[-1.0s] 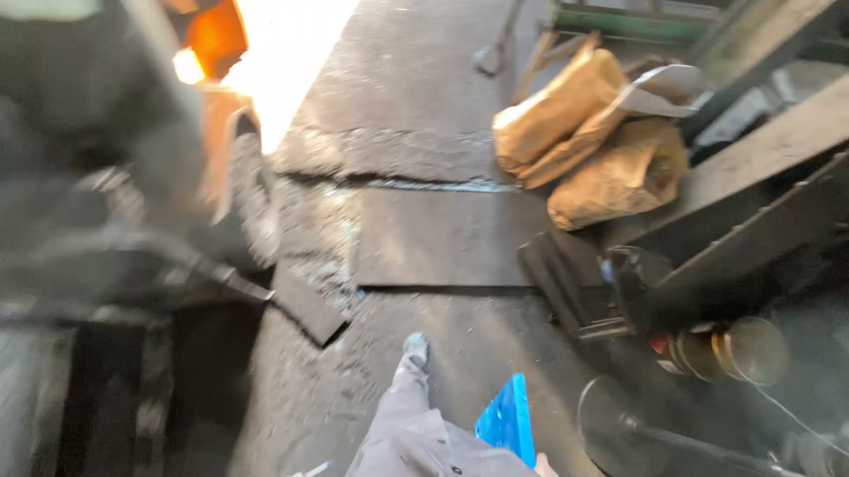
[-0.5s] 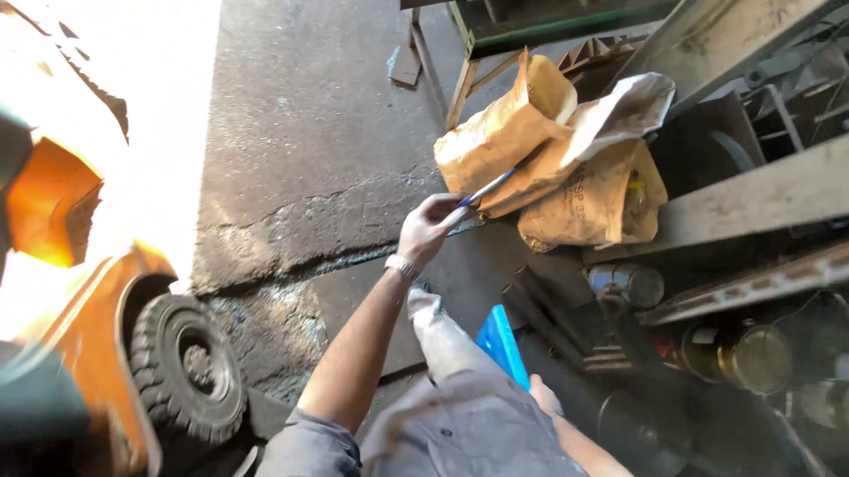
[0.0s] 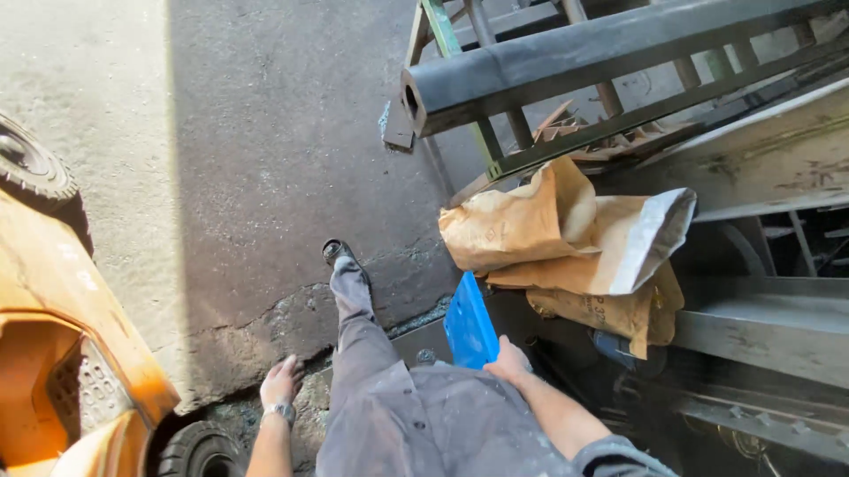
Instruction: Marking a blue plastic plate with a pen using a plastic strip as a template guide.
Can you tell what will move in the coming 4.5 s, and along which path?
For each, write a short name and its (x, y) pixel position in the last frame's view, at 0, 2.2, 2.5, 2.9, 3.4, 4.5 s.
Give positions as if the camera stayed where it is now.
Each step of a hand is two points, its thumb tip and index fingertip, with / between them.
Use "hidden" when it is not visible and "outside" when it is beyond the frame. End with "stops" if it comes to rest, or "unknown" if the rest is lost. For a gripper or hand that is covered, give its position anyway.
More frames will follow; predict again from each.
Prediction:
blue plastic plate with four holes: (470, 325) outside outside outside outside outside
left hand: (296, 355)/(301, 357) outside outside outside outside outside
right hand: (486, 374)/(501, 353) outside outside outside outside outside

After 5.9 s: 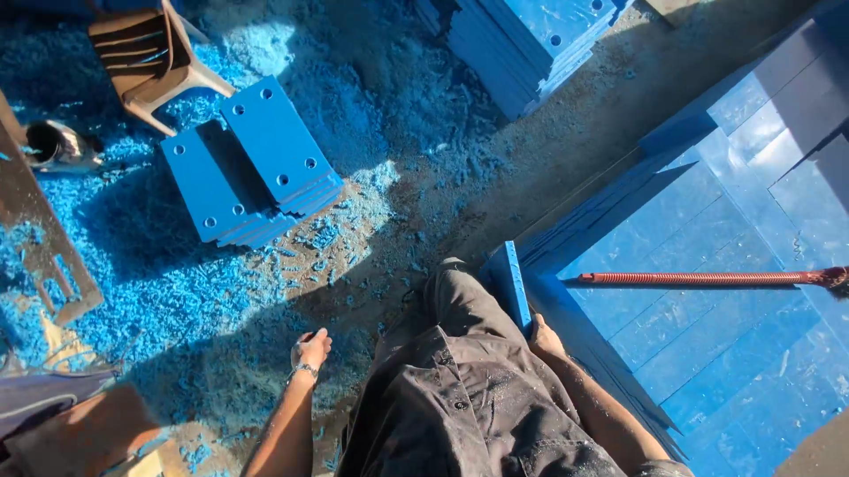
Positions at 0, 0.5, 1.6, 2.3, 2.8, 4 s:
blue plastic plate with four holes: (509, 289) (527, 223) (819, 51) outside outside outside
left hand: (325, 327)/(325, 333) (406, 150)/(403, 156) outside outside outside outside
right hand: (525, 340)/(538, 314) (530, 256)/(539, 256) (839, 68)/outside outside outside outside

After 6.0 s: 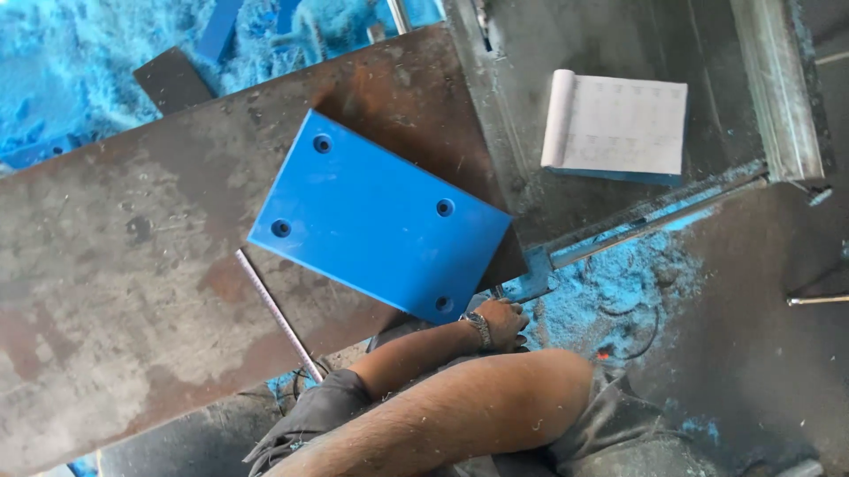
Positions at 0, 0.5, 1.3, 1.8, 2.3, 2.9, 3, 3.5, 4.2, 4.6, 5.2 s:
marker pen: hidden hidden (791, 435) (837, 382) outside (673, 216) (677, 210) (696, 183) hidden hidden hidden
long blue plastic strip: hidden hidden (697, 189) (697, 189) (697, 189) (697, 189) (707, 148) (732, 145) outside (732, 218) (509, 316)
left hand: (521, 346)/(516, 329) (520, 375)/(514, 370) (664, 380)/(659, 383) (822, 400)/(797, 393) outside outside outside/(846, 111) outside/(845, 109) (790, 307)/(776, 305) (576, 442)/(567, 443) (527, 378)/(518, 373)

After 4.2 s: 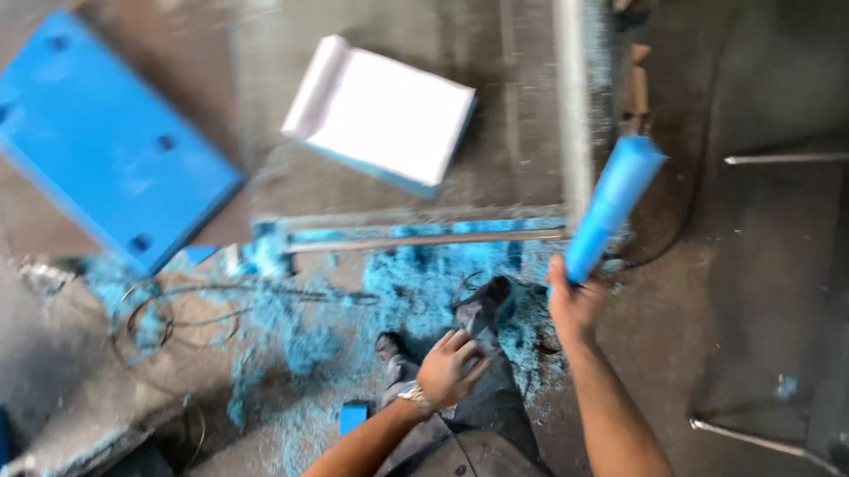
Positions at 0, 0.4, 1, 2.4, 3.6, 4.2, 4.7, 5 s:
marker pen: hidden hidden hidden (157, 222) (160, 237) (218, 245) (125, 235) (125, 234)
long blue plastic strip: (613, 209) (478, 250) (177, 266) (149, 157) stops
small black pen cap: hidden hidden hidden hidden hidden (93, 191) (94, 173) (95, 162)
left hand: (486, 363)/(476, 358) (229, 435)/(229, 436) (140, 328)/(152, 326) (114, 214)/(124, 229) (124, 239)/(129, 249) (101, 195)/(108, 192) (104, 224)/(116, 218) (101, 222)/(113, 215)
right hand: (558, 262)/(559, 271) (459, 265)/(463, 274) (209, 299)/(240, 303) (160, 210)/(164, 223) (136, 234)/(135, 236) (214, 235)/(222, 247) (122, 237)/(142, 247) (124, 238)/(145, 246)

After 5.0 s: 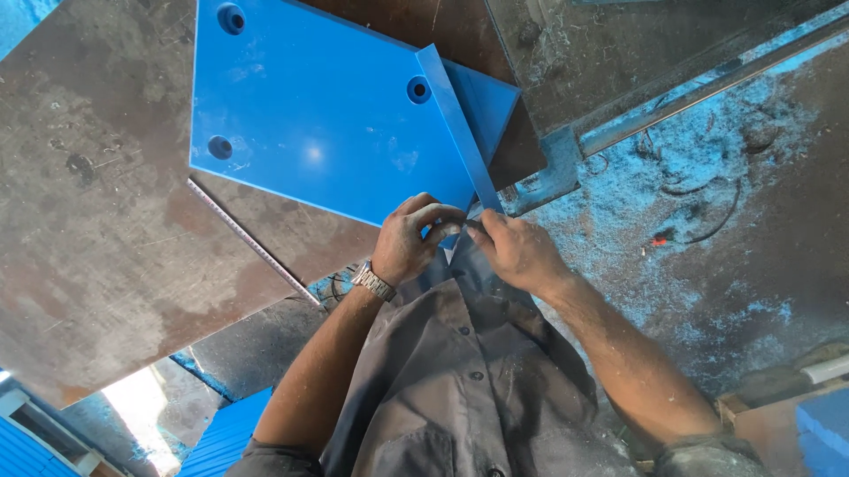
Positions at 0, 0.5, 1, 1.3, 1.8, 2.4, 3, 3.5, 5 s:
marker pen: (464, 228) (512, 203) (506, 195) (503, 191) (502, 194) (505, 191) (509, 189) stops
long blue plastic strip: (459, 130) (457, 130) (460, 121) (469, 85) (468, 83) (468, 80) stops
small black pen cap: (369, 168) (358, 148) (361, 139) stops
left hand: (458, 226)/(460, 214) (366, 153)/(363, 141) (447, 163)/(428, 119) (475, 147)/(453, 84) stops
right hand: (474, 233)/(488, 231) (493, 206)/(512, 189) (474, 196)/(498, 179) (475, 185)/(502, 165) (473, 190)/(499, 165) (474, 188)/(500, 164) stops

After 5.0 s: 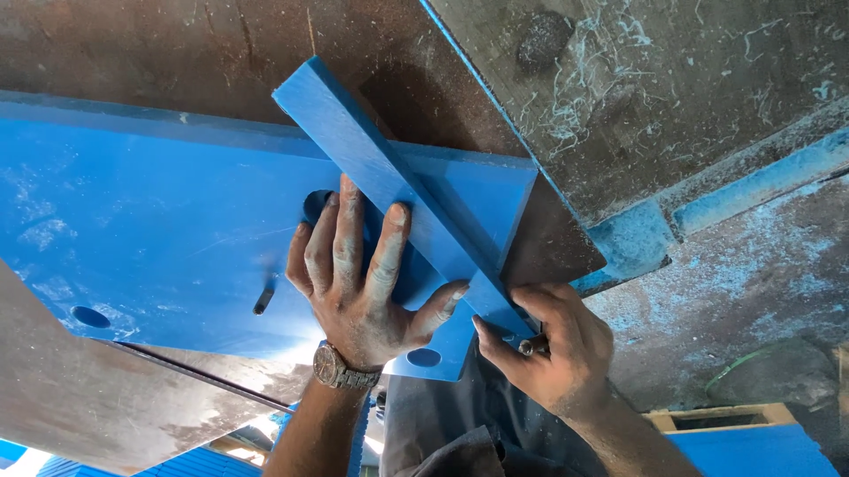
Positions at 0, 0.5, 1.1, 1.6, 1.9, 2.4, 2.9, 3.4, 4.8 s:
marker pen: (532, 346) (534, 346) (531, 347) (533, 344) (532, 342) (538, 337) (572, 357) (555, 346) (552, 358)
long blue plastic strip: (405, 201) (408, 206) (416, 218) (416, 216) (414, 211) stops
left hand: (469, 287)/(394, 205) (467, 286)/(396, 205) (468, 288)/(396, 211) (469, 291)/(398, 212) (469, 287)/(398, 209) (474, 283)/(401, 201) (490, 298)/(398, 199) stops
right hand: (476, 330)/(516, 293) (475, 331)/(518, 294) (475, 329)/(517, 298) (477, 327)/(518, 295) (476, 326)/(519, 294) (485, 331)/(532, 296) (512, 346)/(553, 313) (502, 347)/(544, 318) (500, 349)/(538, 323)

